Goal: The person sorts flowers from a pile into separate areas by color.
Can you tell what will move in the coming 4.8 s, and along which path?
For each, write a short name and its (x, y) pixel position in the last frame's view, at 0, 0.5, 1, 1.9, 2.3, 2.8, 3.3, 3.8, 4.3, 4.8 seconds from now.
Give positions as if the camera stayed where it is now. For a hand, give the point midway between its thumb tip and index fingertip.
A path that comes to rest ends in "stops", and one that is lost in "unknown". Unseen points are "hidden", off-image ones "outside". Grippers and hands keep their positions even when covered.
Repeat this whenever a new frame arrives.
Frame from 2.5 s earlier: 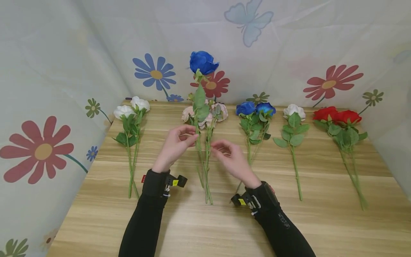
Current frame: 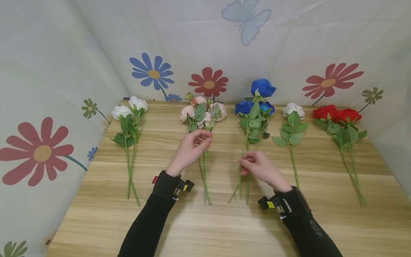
blue rose: (252, 127) (254, 136) stops
left hand: (215, 138) (214, 139) (214, 139) (213, 139) (213, 139) (213, 139) (212, 139) (213, 139) (207, 145) (183, 149)
right hand: (241, 162) (246, 166) (245, 169) (244, 165) (239, 165) (239, 165) (244, 164) (244, 163) (245, 151) (227, 145)

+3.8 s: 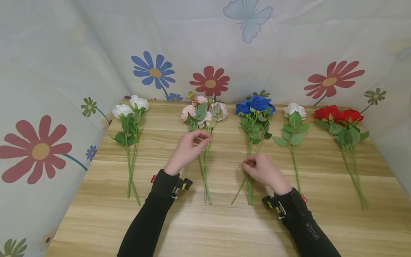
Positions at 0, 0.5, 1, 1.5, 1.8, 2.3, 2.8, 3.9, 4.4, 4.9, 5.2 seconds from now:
white rose: (136, 136) (136, 136) (136, 136) (136, 136) (136, 136) (136, 136) (138, 137) (149, 140) (154, 134) (165, 124) (182, 117)
white rose: (128, 144) (128, 144) (128, 144) (128, 144) (128, 144) (128, 144) (133, 145) (139, 146) stops
left hand: (214, 139) (208, 144) (183, 149) (149, 152) (136, 157) (137, 166) (140, 166) (151, 168) (158, 165) (171, 161) (186, 159)
right hand: (245, 163) (246, 151) (228, 144) (206, 147) (196, 148) (192, 153) (194, 153) (197, 155) (199, 155) (207, 150) (216, 146)

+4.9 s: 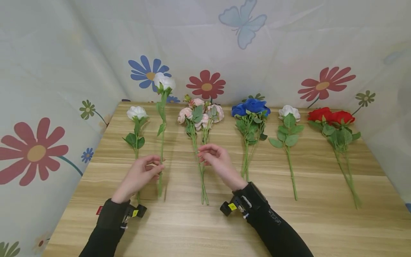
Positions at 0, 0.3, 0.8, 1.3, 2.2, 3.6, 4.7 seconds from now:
white rose: (162, 125) (179, 118) (210, 115) (230, 116) (239, 118) (288, 127) (286, 142)
left hand: (168, 162) (183, 160) (212, 154) (226, 161) (231, 164) (237, 159) (236, 161)
right hand: (204, 151) (212, 147) (224, 141) (230, 136) (235, 138) (289, 140) (292, 151)

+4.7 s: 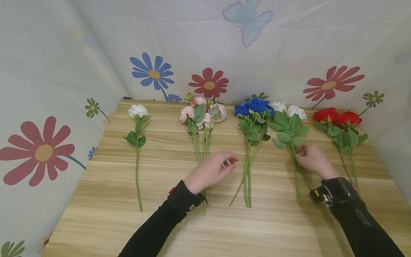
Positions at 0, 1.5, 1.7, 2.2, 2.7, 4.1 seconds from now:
left hand: (239, 162) (233, 162) (232, 162) (225, 158) (204, 148) (144, 149)
right hand: (296, 152) (301, 166) (301, 165) (290, 153) (261, 143) (196, 146)

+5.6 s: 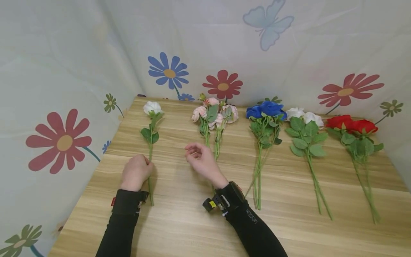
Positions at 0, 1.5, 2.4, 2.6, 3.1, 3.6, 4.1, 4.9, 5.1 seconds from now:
white rose: (152, 144) (184, 133) (222, 124) (223, 122) (223, 122) (223, 124) (223, 126) (239, 126) (247, 125)
left hand: (154, 166) (189, 151) (225, 148) (226, 148) (228, 149) (228, 149) (228, 149) (230, 148) (232, 149)
right hand: (190, 152) (217, 150) (238, 156) (236, 160) (227, 169) (225, 172) (226, 173) (240, 172) (247, 172)

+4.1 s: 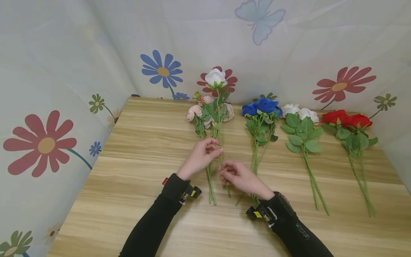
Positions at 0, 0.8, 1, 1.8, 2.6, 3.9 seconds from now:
white rose: (218, 124) (234, 124) (242, 123) (289, 122) (317, 143) hidden
right hand: (222, 172) (236, 170) (243, 170) (283, 169) (317, 181) unknown

